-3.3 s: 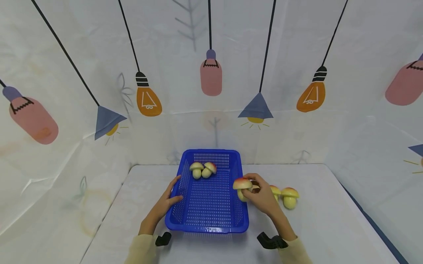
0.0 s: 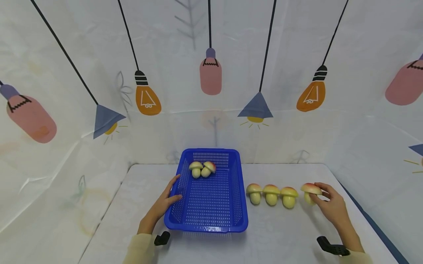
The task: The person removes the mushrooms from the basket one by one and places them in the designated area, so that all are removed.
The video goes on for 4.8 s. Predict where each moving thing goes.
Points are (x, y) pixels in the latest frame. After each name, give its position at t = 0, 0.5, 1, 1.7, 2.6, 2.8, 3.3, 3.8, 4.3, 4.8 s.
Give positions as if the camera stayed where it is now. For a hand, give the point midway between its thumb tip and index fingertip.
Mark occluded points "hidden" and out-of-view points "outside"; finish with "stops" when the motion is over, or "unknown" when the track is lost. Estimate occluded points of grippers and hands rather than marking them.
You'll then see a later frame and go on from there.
right hand: (317, 192) (316, 196) (314, 198) (313, 197) (313, 197) (313, 195) (309, 186) (288, 173) (264, 163) (249, 160)

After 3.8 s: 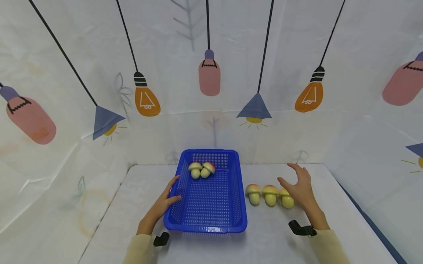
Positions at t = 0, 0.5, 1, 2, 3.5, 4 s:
right hand: (287, 173) (262, 164) (248, 160) (218, 163) (210, 166) (209, 168)

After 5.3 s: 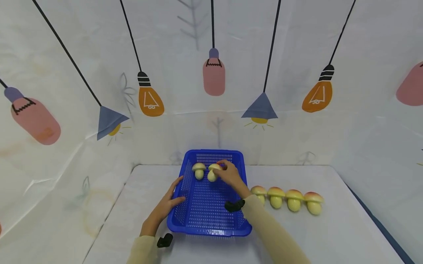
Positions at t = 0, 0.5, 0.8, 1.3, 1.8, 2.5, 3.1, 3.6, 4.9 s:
toy mushroom with red-tipped cap: (213, 172) (217, 172) (218, 173) (238, 174) (261, 180) (295, 184) (313, 189) (320, 192) (338, 197)
right hand: (215, 169) (219, 169) (221, 169) (241, 171) (265, 176) (302, 181) (321, 187) (329, 190) (347, 196)

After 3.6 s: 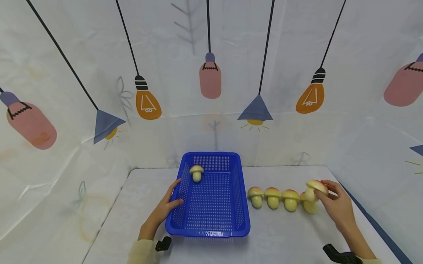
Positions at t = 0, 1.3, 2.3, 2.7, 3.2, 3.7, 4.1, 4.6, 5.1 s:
toy mushroom with red-tipped cap: (315, 191) (331, 195) (335, 199) (333, 201) (330, 203) stops
right hand: (323, 189) (340, 194) (341, 198) (341, 200) (337, 201) stops

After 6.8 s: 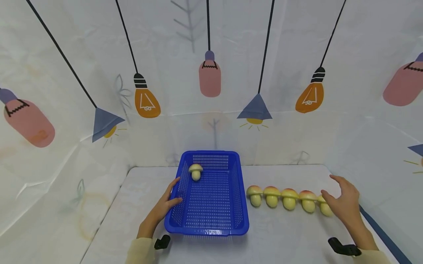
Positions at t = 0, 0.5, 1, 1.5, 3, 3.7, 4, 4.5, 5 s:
right hand: (332, 187) (304, 185) (285, 182) (255, 176) (209, 167) (200, 172) (199, 173) (198, 174) (196, 176)

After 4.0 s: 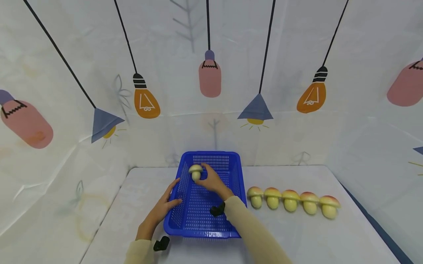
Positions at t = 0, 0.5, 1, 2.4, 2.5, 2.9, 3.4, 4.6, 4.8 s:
toy mushroom with red-tipped cap: (196, 172) (194, 174) (194, 175) (192, 190) (192, 190) (193, 184) (192, 185) (193, 183) (196, 182)
right hand: (199, 174) (198, 175) (196, 177) (190, 188) (190, 187) (190, 181) (190, 182) (191, 180) (194, 179)

